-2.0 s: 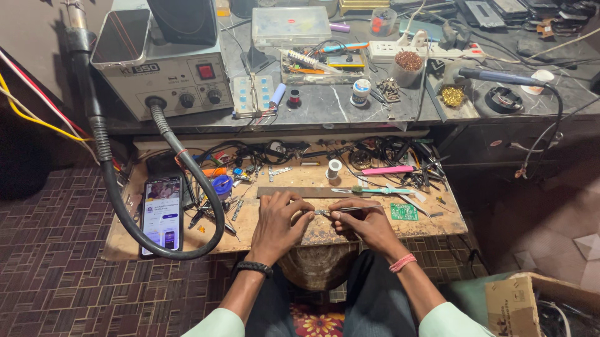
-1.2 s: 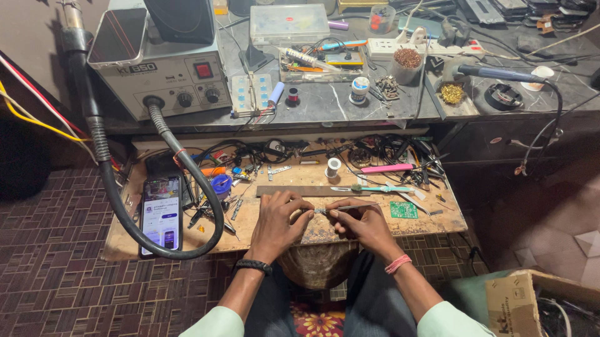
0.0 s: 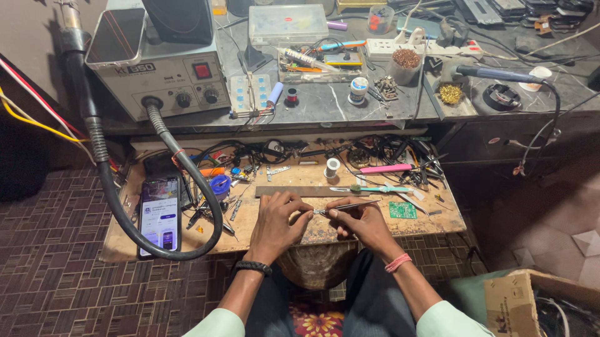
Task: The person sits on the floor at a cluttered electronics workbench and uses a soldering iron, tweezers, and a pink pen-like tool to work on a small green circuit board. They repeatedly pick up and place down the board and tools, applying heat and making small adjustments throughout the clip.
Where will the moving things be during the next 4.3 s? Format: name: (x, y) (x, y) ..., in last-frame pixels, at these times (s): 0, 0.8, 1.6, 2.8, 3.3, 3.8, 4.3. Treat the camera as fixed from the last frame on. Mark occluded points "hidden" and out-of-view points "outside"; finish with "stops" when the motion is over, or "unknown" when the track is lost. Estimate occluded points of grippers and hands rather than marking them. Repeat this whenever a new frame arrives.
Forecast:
metal tweezers: (351, 206) (350, 204) (350, 206) (356, 202) (367, 203) (353, 207) (353, 204)

